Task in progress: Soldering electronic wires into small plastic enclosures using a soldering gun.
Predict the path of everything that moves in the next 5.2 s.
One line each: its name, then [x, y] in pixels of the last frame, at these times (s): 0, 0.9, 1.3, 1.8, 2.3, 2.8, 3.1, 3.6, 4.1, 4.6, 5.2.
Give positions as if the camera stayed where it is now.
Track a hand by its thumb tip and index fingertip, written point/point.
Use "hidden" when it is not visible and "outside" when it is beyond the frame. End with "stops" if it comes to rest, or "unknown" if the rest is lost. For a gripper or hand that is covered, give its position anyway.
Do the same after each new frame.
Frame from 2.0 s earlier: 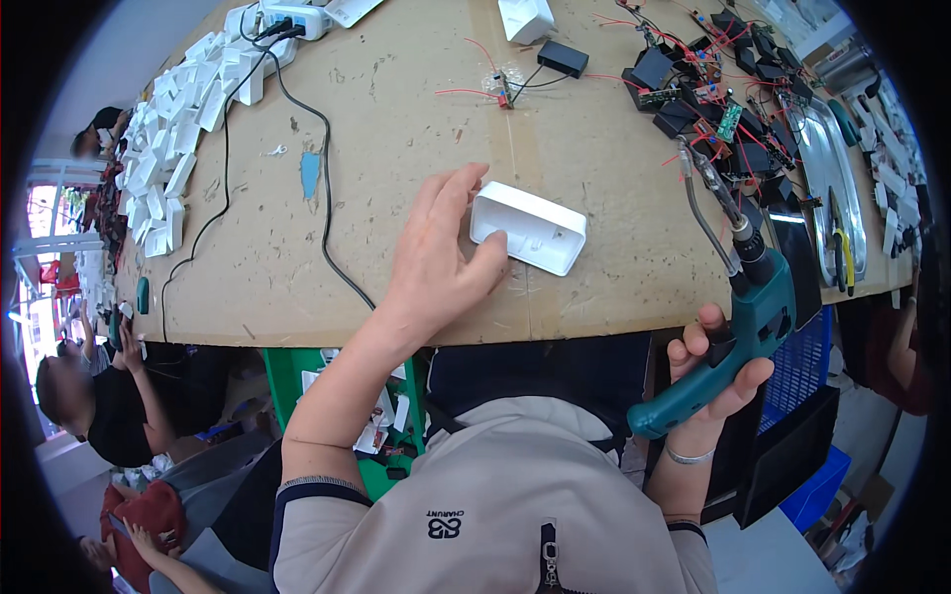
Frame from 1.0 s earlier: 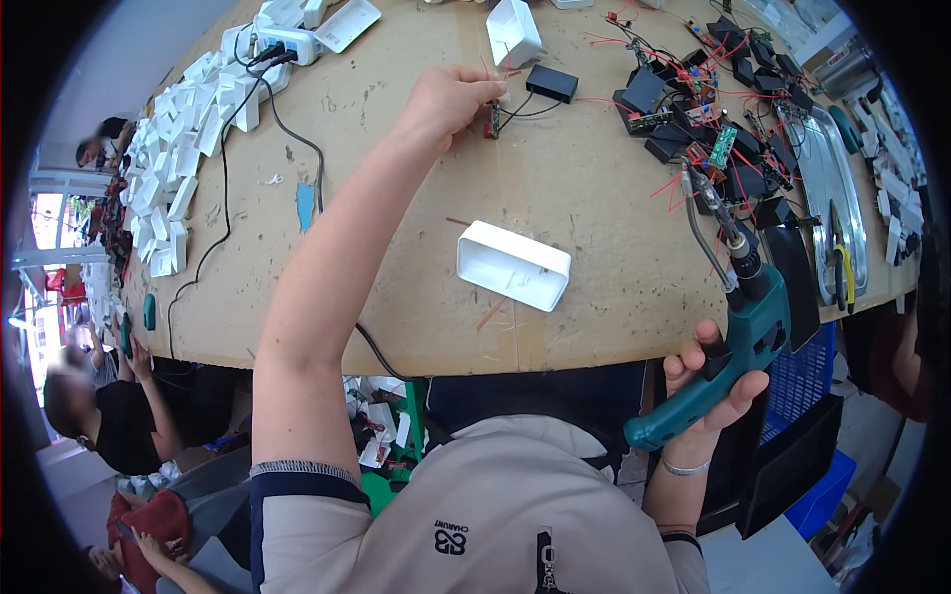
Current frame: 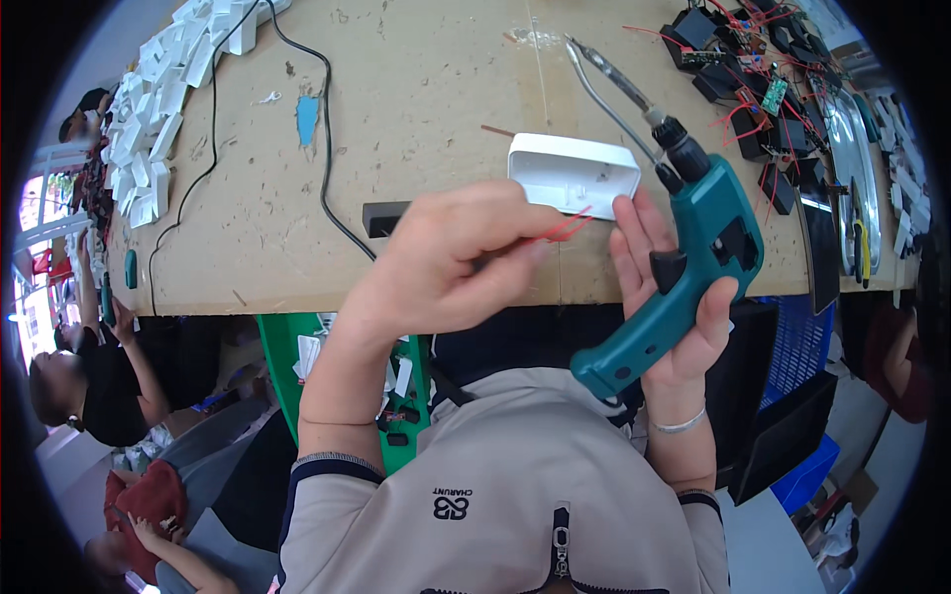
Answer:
teal soldering gun: [704, 223] [721, 234] [729, 221] [731, 215] [762, 346] [729, 339] [728, 334] [727, 332] [785, 337] [787, 333] [753, 350]
white plastic enclosure: [574, 177] [574, 177] [574, 177] [574, 177] [593, 171] [599, 163] [601, 164] [603, 164] [599, 180] [599, 180] [599, 169]
circuit board with red wires and black box: [389, 220] [442, 240] [440, 261] [446, 265] [444, 262] [448, 263] [449, 264] [453, 264] [518, 262] [464, 288] [457, 282]
left hand: [532, 248]/[558, 231] [594, 269]/[606, 254] [574, 281]/[592, 267] [583, 257]/[596, 241] [581, 190]/[576, 180] [583, 179]/[580, 170] [587, 179]/[584, 174] [592, 189]/[590, 181] [384, 266]/[402, 256] [602, 235]/[606, 228] [583, 190]/[576, 187]
right hand: [739, 280]/[674, 186] [749, 307]/[671, 200] [761, 283]/[688, 186] [761, 263]/[691, 182] [746, 425]/[732, 323] [707, 415]/[709, 331] [704, 409]/[709, 327] [703, 412]/[710, 326] [766, 420]/[747, 319] [768, 412]/[753, 319] [730, 427]/[725, 336]

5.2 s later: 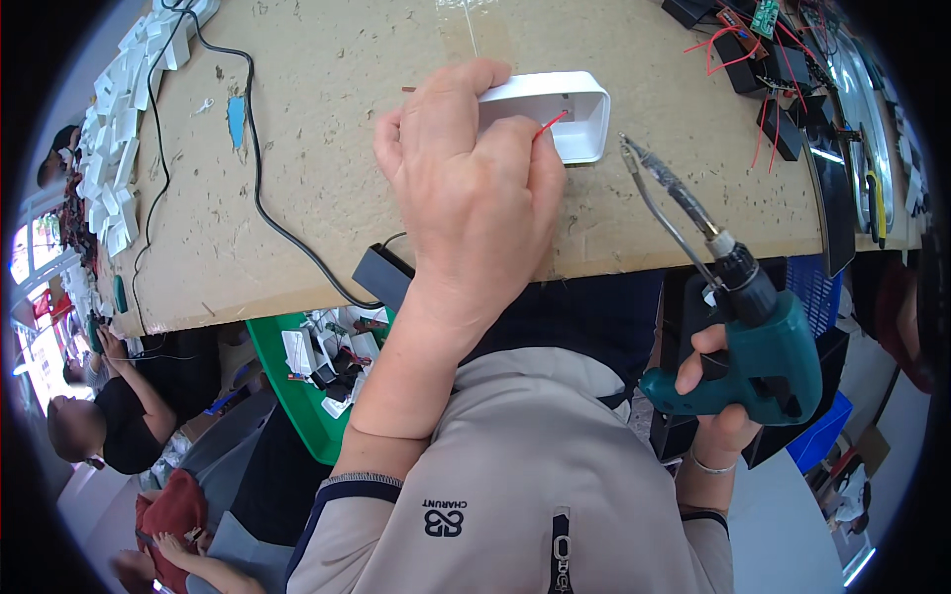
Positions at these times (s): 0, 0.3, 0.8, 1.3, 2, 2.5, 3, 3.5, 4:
teal soldering gun: [762, 330] [736, 333] [719, 327] [709, 303] [705, 300] [707, 296] stops
left hand: [534, 144]/[524, 141] [535, 138]/[529, 130] [542, 132]/[533, 126] stops
right hand: [734, 426]/[729, 308] [695, 426]/[693, 321] [668, 425]/[692, 316] [639, 400]/[704, 293] [631, 400]/[705, 289] [630, 397]/[711, 290] [633, 394]/[713, 287] [635, 406]/[719, 293] [634, 404]/[713, 289]

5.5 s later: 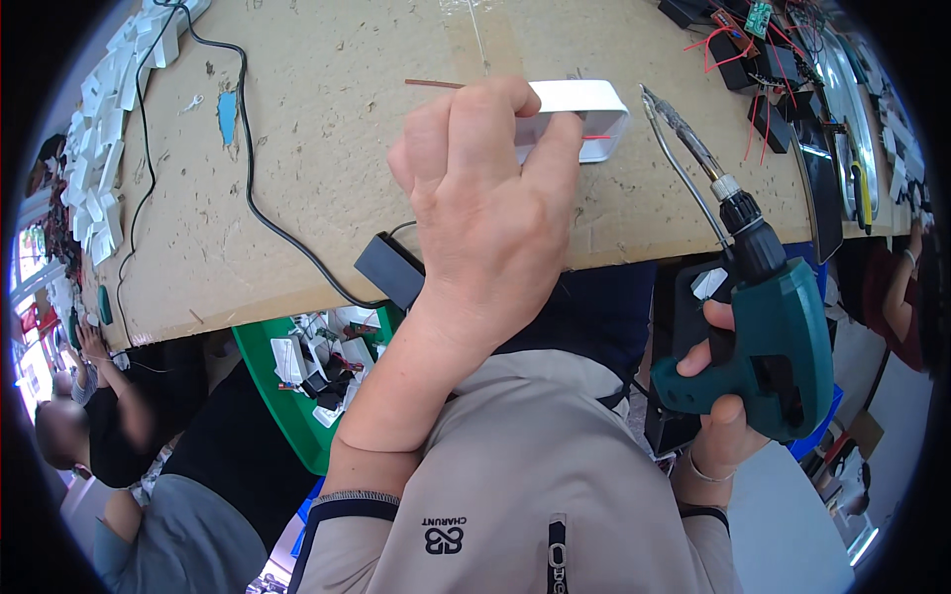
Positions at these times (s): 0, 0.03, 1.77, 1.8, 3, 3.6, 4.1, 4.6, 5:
teal soldering gun: [773, 304] [773, 305] [730, 324] [728, 323] [719, 281] [719, 279] [716, 276] [715, 280] [713, 285]
left hand: [549, 151]/[560, 128] [549, 151]/[561, 128] [549, 123]/[542, 115] stops
right hand: [728, 415]/[728, 299] [727, 415]/[728, 298] [690, 434]/[702, 314] [681, 436]/[699, 315] [673, 387]/[702, 278] [654, 385]/[707, 280] [657, 380]/[710, 275] [641, 386]/[708, 274] [639, 389]/[705, 276]

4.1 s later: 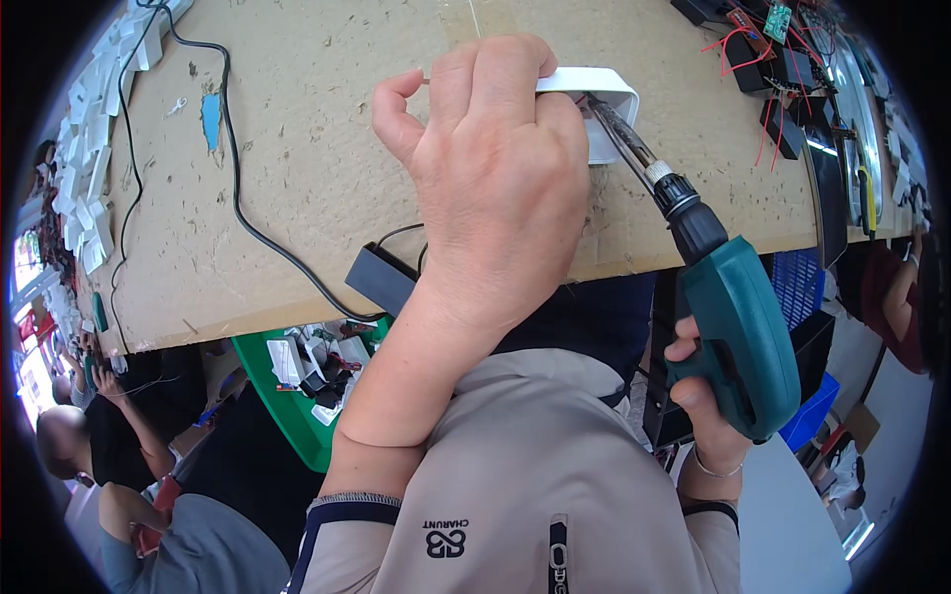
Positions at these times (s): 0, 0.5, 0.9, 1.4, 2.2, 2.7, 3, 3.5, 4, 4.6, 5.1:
teal soldering gun: [725, 288] [723, 292] [721, 296] [725, 299] [720, 292] [716, 292] [717, 293] [713, 298] [719, 296] [725, 324] [743, 330]
white plastic enclosure: [584, 105] [583, 104] [582, 104] [582, 105] [579, 103] [579, 102] [579, 102] [579, 102] [579, 101] [572, 100] [566, 93]
right hand: [662, 393]/[718, 285] [646, 398]/[716, 284] [643, 401]/[712, 284] [648, 406]/[713, 285] [641, 400]/[707, 280] [649, 398]/[708, 282] [647, 400]/[701, 288] [648, 404]/[705, 286] [649, 408]/[709, 284] [654, 431]/[690, 324] [675, 442]/[698, 324]

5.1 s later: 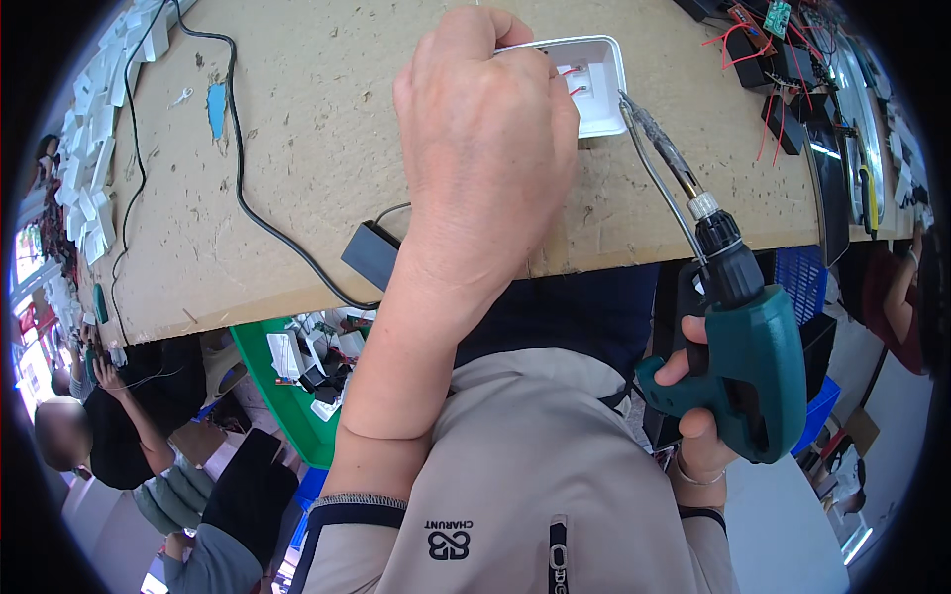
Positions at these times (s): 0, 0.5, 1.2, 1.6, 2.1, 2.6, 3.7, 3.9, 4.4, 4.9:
teal soldering gun: [746, 324] [735, 319] [730, 304] [734, 288] [732, 276] [732, 275] [733, 278] [733, 286] [780, 300] [794, 301]
left hand: [553, 80]/[546, 75] [556, 93]/[550, 77] [562, 99]/[555, 89] [560, 103]/[557, 90] [563, 108]/[561, 94] [564, 109]/[561, 94] [560, 106]/[558, 92] [564, 103]/[558, 91] [567, 100]/[560, 90] [567, 109]/[561, 97]
right hand: [678, 436]/[701, 319] [676, 441]/[700, 315] [675, 422]/[700, 303] [672, 396]/[713, 286] [665, 397]/[720, 269] [659, 394]/[730, 269] [673, 395]/[727, 281] [675, 402]/[710, 294] [737, 405]/[754, 286] [757, 375]/[785, 290]

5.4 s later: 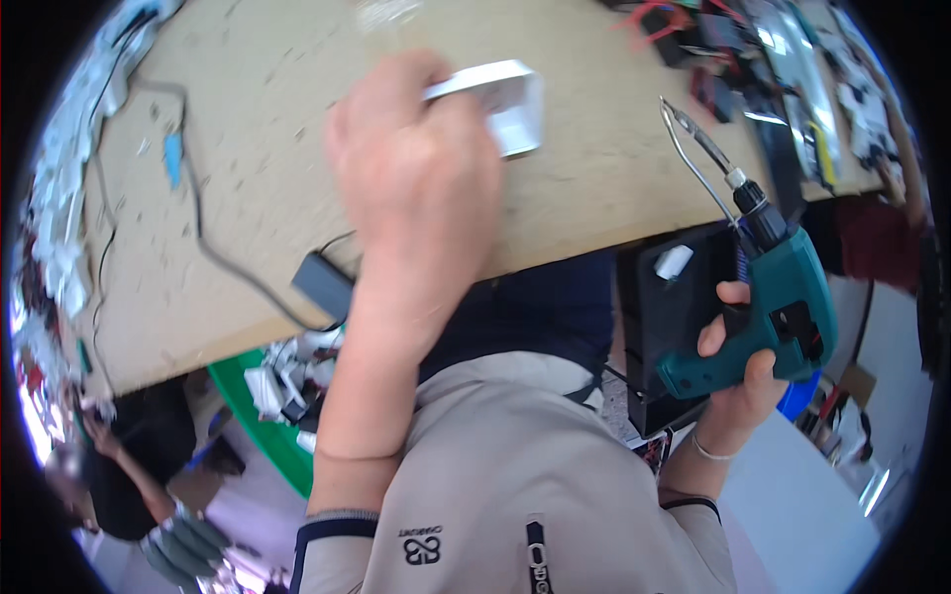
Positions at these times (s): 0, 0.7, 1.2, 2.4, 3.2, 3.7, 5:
teal soldering gun: [783, 279] [816, 256] [821, 249] [827, 240] [784, 199] [759, 206] [760, 145]
white plastic enclosure: [487, 107] [436, 134] [425, 135] [169, 410] hidden hidden hidden
circuit board with red wires and black box: [325, 282] [399, 198] [384, 197] hidden hidden hidden hidden
left hand: [467, 125]/[459, 123] [419, 200]/[384, 87] [412, 188]/[370, 90] [196, 472]/[184, 369] outside unknown
right hand: [767, 362]/[769, 263] [826, 278]/[809, 237] [832, 266]/[816, 223] [833, 281]/[818, 200] [796, 241]/[766, 154] [777, 241]/[727, 200] [776, 200]/[718, 146]

